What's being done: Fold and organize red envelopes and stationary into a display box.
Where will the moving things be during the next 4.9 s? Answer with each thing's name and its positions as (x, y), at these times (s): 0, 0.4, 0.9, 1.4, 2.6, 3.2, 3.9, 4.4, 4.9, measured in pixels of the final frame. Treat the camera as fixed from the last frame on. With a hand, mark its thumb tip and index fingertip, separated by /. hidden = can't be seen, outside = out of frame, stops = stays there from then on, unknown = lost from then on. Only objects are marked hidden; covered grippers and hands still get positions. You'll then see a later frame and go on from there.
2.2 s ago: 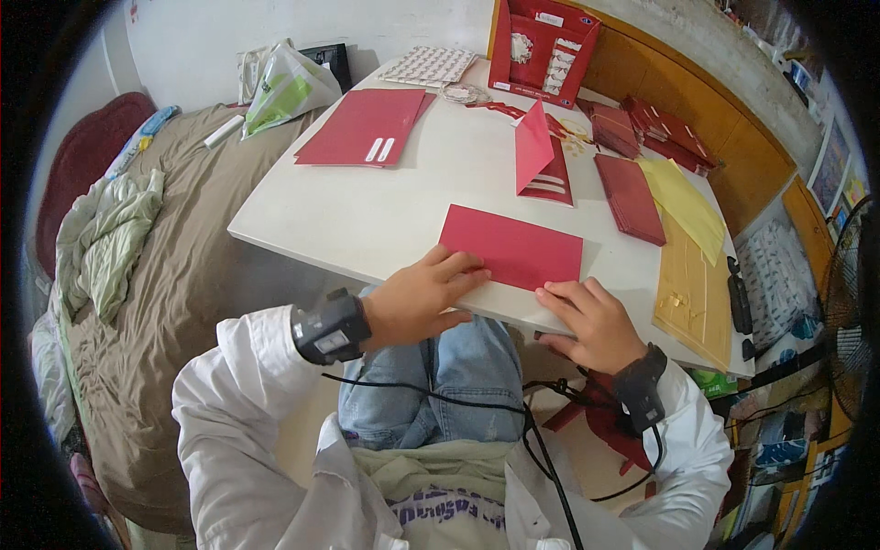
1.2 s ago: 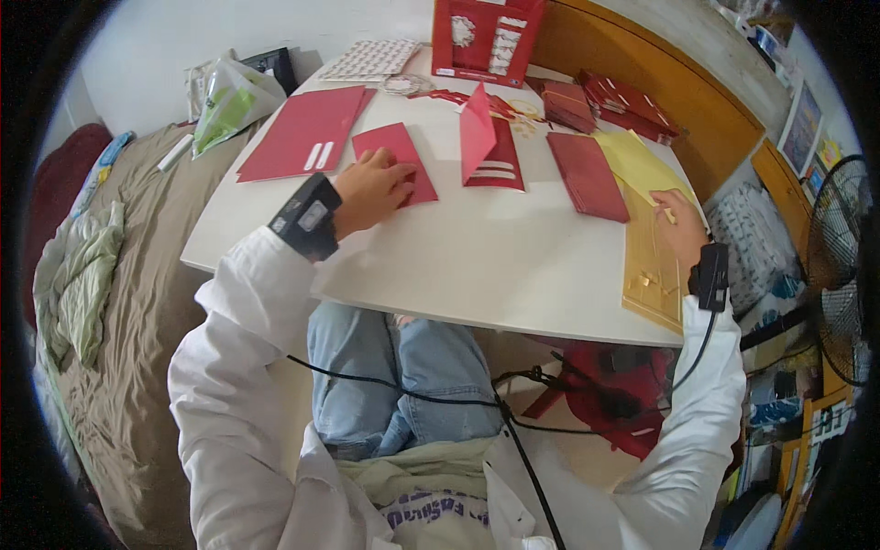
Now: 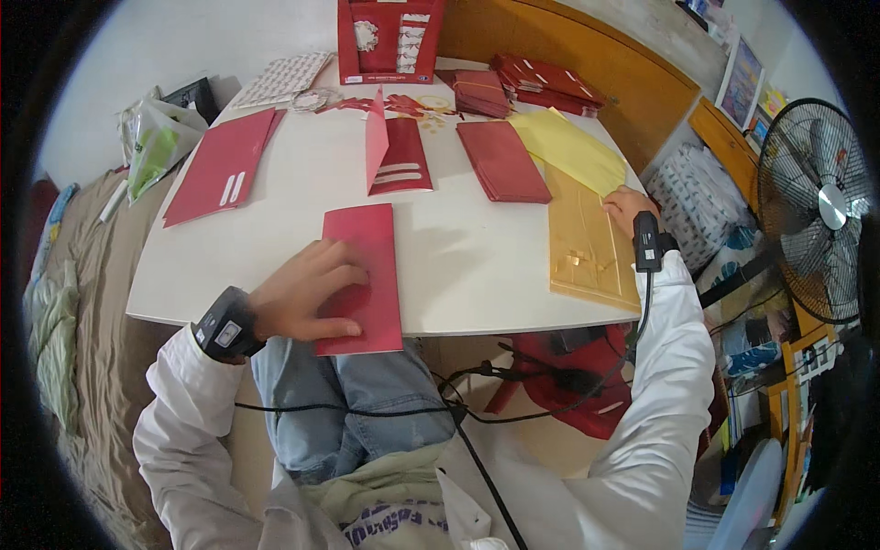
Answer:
folded red envelope: (362, 275) (358, 277) (360, 277) (361, 277) (375, 275) (373, 274) (372, 276) (332, 261) (297, 216)
small gold sticker: hidden hidden hidden hidden hidden hidden (383, 238) (336, 226) (291, 190)
left hand: (357, 333)/(363, 284) (359, 330)/(362, 284) (362, 325)/(366, 286) (357, 324)/(361, 290) (365, 327)/(376, 275) (367, 328)/(376, 279) (367, 328)/(374, 281) (350, 305)/(334, 263) (307, 237)/(303, 199)
right hand: (606, 206)/(607, 202) (606, 208)/(610, 207) (611, 203)/(610, 201) (611, 203)/(609, 200) (386, 240)/(396, 234) (391, 241)/(390, 235) (401, 261)/(398, 248) (480, 221)/(469, 207) (582, 228)/(579, 217)

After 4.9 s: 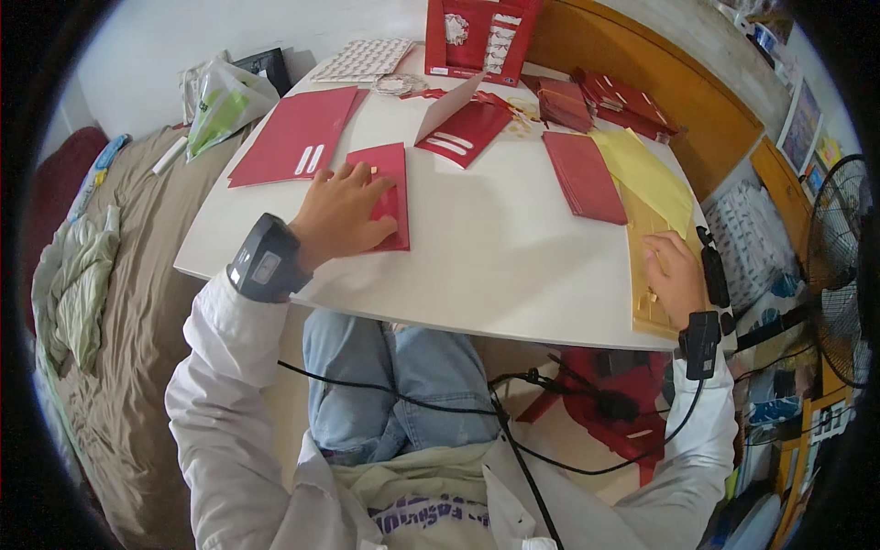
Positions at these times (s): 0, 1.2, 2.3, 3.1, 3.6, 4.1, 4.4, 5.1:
folded red envelope: (380, 197) (389, 139) stops
folded red envelope: (462, 128) (493, 133) (526, 275) (537, 290) (543, 294) (545, 301) stops
left hand: (385, 219)/(384, 181) (478, 140)/(455, 114) (450, 282)/(461, 231) (466, 295)/(486, 250) (468, 305)/(517, 267) (478, 384)/(529, 311) (485, 392)/(527, 311) (489, 391)/(529, 310)
right hand: (651, 253)/(649, 241) (669, 269)/(669, 255) (669, 280)/(667, 272) (688, 273)/(684, 264) (684, 262)/(684, 256) (671, 230)/(672, 225) (672, 225)/(669, 219) (684, 222)/(681, 215)

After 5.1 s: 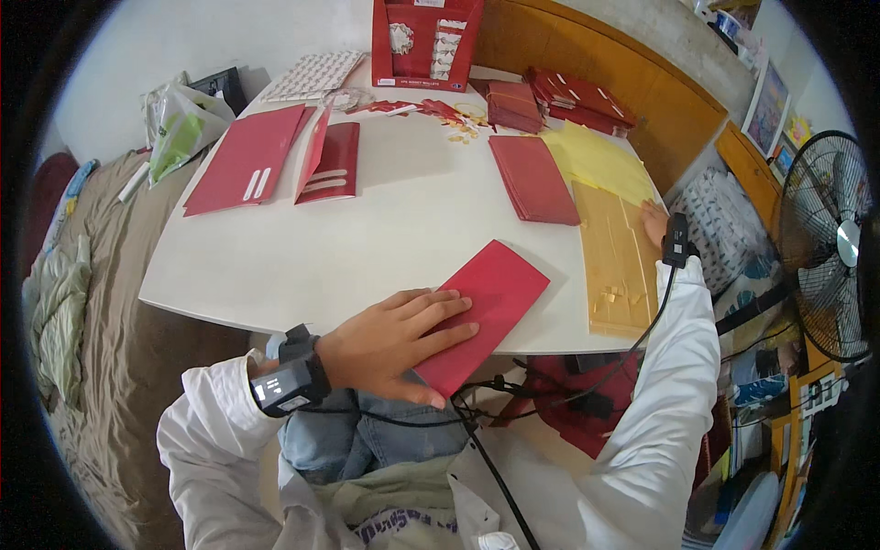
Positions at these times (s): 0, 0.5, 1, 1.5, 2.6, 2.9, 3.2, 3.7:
folded red envelope: (480, 313) (476, 312) (476, 313) (474, 313) hidden hidden (474, 313) (455, 311)
gold sticker sheet: (617, 261) (612, 273) (615, 285) (614, 296) (616, 294) (616, 296) (594, 275) (594, 275)
small gold sticker: hidden hidden hidden hidden hidden hidden (622, 245) (517, 242)
right hand: (641, 213)/(638, 206) (624, 245)/(625, 235) (635, 261)/(628, 245) (633, 267)/(627, 251) (627, 250)/(628, 247) (627, 241)/(629, 241) (627, 243)/(628, 244) (525, 243)/(531, 238)

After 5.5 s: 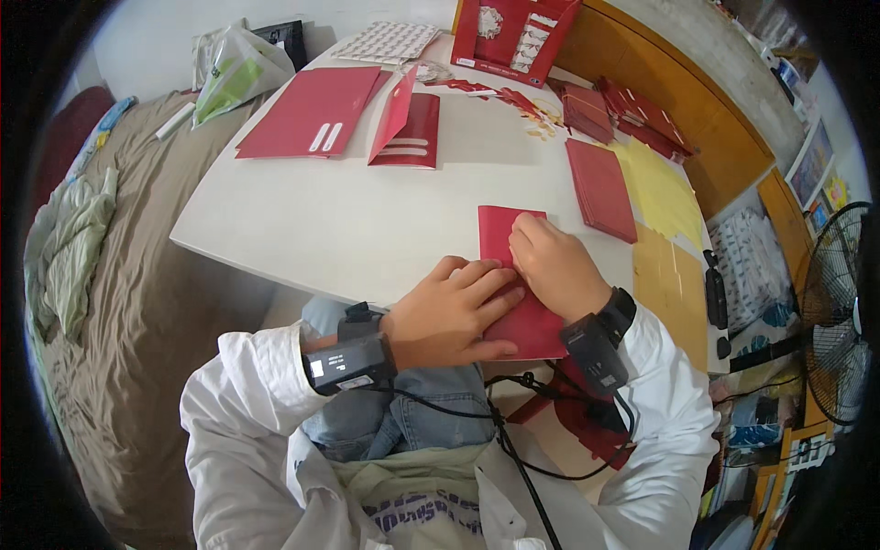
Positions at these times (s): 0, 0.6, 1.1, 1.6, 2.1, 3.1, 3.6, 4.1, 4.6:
right hand: (521, 255)/(523, 250) (526, 242)/(526, 239) (521, 241)/(525, 238) (522, 240)/(528, 235) (519, 243)/(523, 234) (521, 239)/(525, 231) (519, 242)/(523, 232) (526, 231)/(524, 233) (527, 240)/(520, 235)

